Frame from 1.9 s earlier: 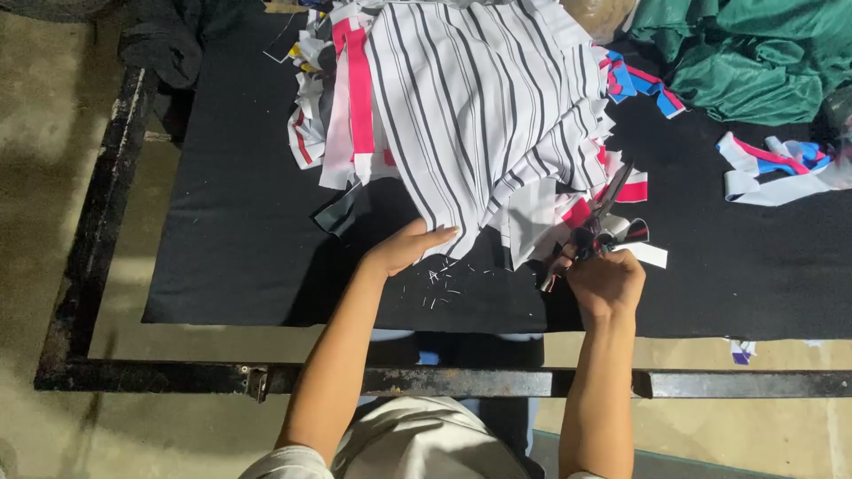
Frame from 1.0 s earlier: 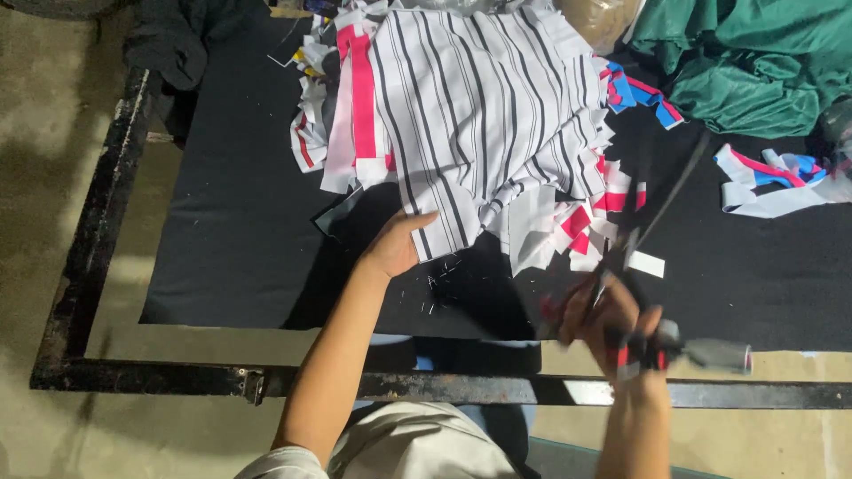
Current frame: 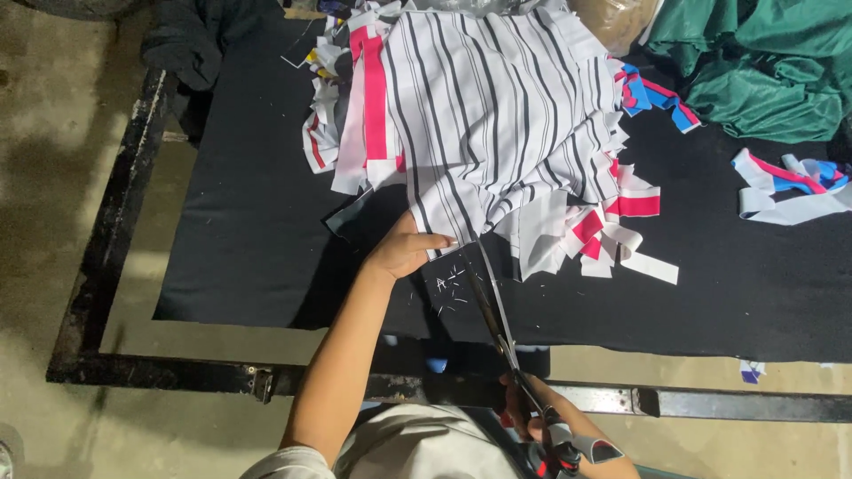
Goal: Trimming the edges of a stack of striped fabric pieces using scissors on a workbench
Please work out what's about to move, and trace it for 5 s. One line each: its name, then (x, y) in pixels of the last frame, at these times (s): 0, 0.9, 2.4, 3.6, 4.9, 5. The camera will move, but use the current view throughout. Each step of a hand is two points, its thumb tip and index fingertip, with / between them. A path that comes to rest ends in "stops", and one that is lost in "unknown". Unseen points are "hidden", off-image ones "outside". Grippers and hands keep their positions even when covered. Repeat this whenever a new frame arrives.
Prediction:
large tailor's scissors with cloth-wrapped handles: (509, 351) (507, 346) (498, 322) stops
left hand: (449, 243)/(455, 202) (456, 243)/(455, 191) (455, 236)/(461, 191) (446, 216)/(454, 196) (451, 226)/(461, 200) (450, 226)/(461, 197)
right hand: (524, 417)/(498, 382) (510, 419)/(512, 362) (500, 380)/(500, 337) (498, 369)/(496, 347) (500, 372)/(496, 359) (500, 372)/(498, 363)

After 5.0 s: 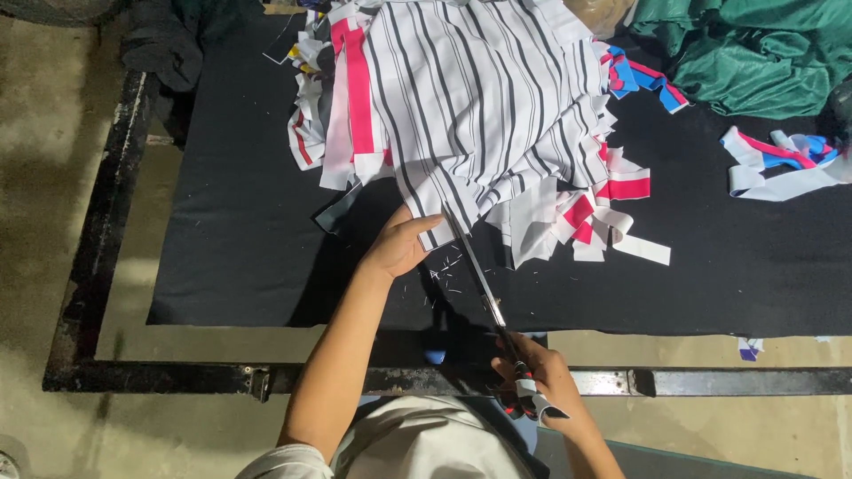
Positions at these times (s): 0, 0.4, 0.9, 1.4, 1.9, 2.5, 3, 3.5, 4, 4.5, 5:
large tailor's scissors with cloth-wrapped handles: (494, 310) (497, 315) (504, 317) (497, 301) (494, 294) (484, 293) (482, 209) (452, 243) (450, 243) (466, 230) (466, 234)
white fabric with black stripes: (482, 104) (483, 103) (483, 103) (481, 104) (482, 103) (484, 105) (492, 90) (490, 99) stops
left hand: (439, 218)/(450, 188) (443, 221)/(454, 192) (449, 234)/(458, 198) (451, 243)/(464, 209) (456, 239)/(460, 199) (425, 190)/(431, 207) (453, 108)/(460, 117) (409, 151)/(402, 141) (406, 159)/(399, 144) (411, 163)/(402, 151) (421, 152)/(425, 151)
right hand: (496, 360)/(494, 352) (498, 366)/(495, 345) (504, 369)/(501, 344) (496, 355)/(495, 328) (491, 344)/(493, 321) (486, 342)/(480, 328) (473, 262)/(467, 261) (451, 288)/(443, 272) (449, 299)/(443, 276) (477, 278)/(465, 284) (457, 299)/(456, 287)

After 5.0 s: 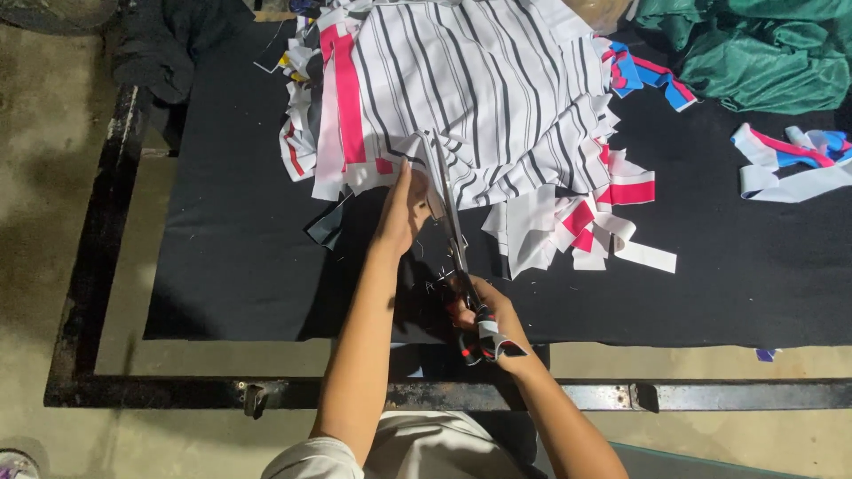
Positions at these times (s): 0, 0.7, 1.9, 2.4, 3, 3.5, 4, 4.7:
left hand: (411, 162)/(418, 157) (408, 163)/(399, 161) (409, 164)/(397, 152) (402, 169)/(392, 154) (403, 171)/(387, 159) (404, 176)/(391, 165) (398, 178)/(388, 168) (399, 181)/(391, 171)
right hand: (446, 317)/(447, 302) (447, 309)/(441, 293) (443, 307)/(443, 311) (440, 313)/(440, 302) (442, 307)/(445, 309) (447, 300)/(447, 307) stops

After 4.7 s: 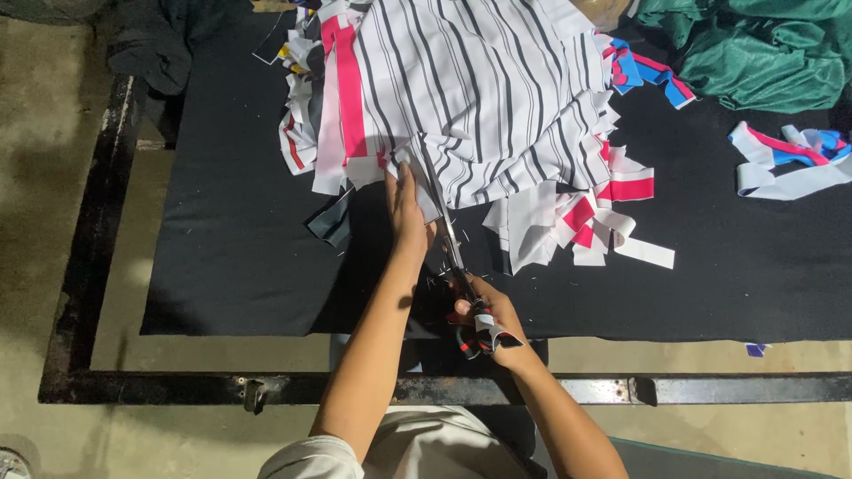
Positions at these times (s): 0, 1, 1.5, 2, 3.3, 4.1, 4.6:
large tailor's scissors with cloth-wrapped handles: (454, 253) (453, 254) (456, 255) (483, 286) (636, 260) (658, 257) (658, 257)
left hand: (400, 177)/(392, 167) (401, 167)/(392, 156) (402, 163)/(395, 152) (407, 167)/(405, 156) (385, 168)/(386, 172) (389, 156)/(391, 159) (360, 154)/(356, 158)
right hand: (452, 298)/(445, 288) (448, 298)/(446, 296) (451, 299)/(453, 299) (488, 336)/(474, 314) (596, 288)/(623, 279) (513, 219)/(521, 195) (523, 210)/(523, 203)

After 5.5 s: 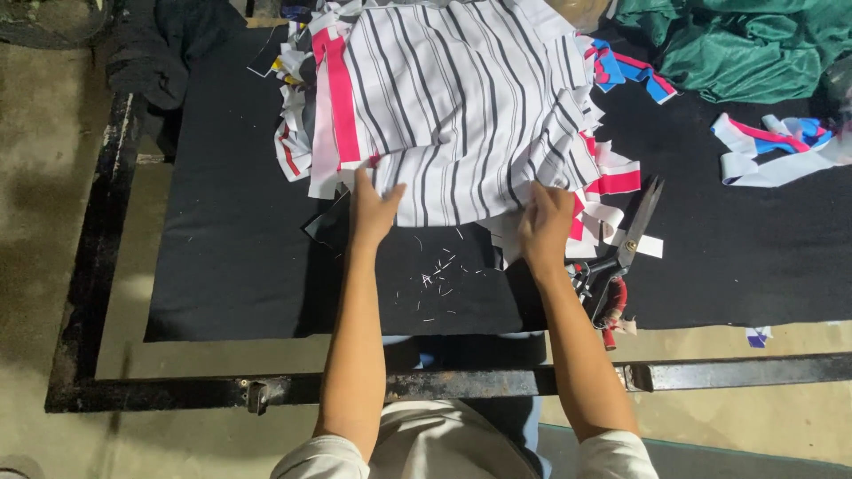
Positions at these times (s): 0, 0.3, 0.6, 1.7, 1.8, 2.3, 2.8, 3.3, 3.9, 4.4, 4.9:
large tailor's scissors with cloth-wrapped handles: (627, 250) (627, 250) (627, 250) (627, 250) (627, 250) (626, 249) (625, 249) (624, 250) (635, 250) (510, 268) (465, 290)
white fabric with black stripes: (471, 110) (471, 117) (472, 130) (512, 38) (491, 71) (476, 111) (475, 108) stops
left hand: (402, 185)/(370, 163) (402, 174)/(380, 153) (382, 177)/(361, 158) (403, 88)/(390, 73) (411, 141)/(383, 118) (409, 194)/(405, 204) (390, 183)/(372, 208) (407, 183)/(405, 186) (395, 174)/(399, 167) (391, 173)/(396, 162) (391, 180)/(397, 178)
right hand: (535, 207)/(531, 188) (548, 211)/(550, 191) (626, 210)/(622, 185) (676, 81)/(705, 50) (642, 107)/(653, 96) (607, 172)/(666, 137) (587, 292)/(606, 295) (585, 288)/(606, 298) (630, 299)/(631, 311) (552, 334)/(506, 333) (503, 314)/(473, 325)

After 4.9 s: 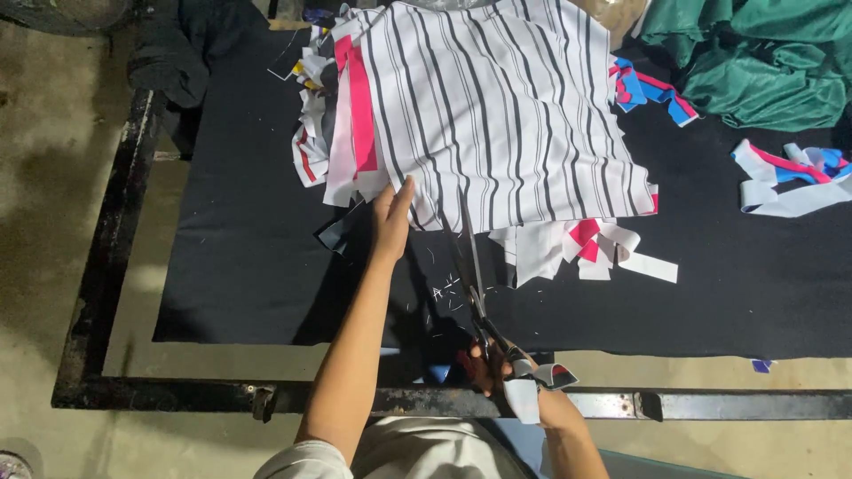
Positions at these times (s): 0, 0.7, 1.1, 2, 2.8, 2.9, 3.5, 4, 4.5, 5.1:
large tailor's scissors with cloth-wrapped handles: (478, 306) (460, 279) (449, 256) (447, 258) (447, 260) (447, 260) (449, 262) stops
left hand: (407, 189)/(413, 186) (407, 185)/(424, 189) (411, 201)/(420, 198) (412, 205)/(413, 196) (412, 202)/(411, 189) (413, 199)/(412, 187) (414, 205)/(412, 194) stops
right hand: (514, 332)/(483, 340) (461, 335)/(458, 327) (452, 316)/(444, 308) (443, 313)/(441, 309) (448, 307)/(445, 313) (448, 306)/(446, 314) stops

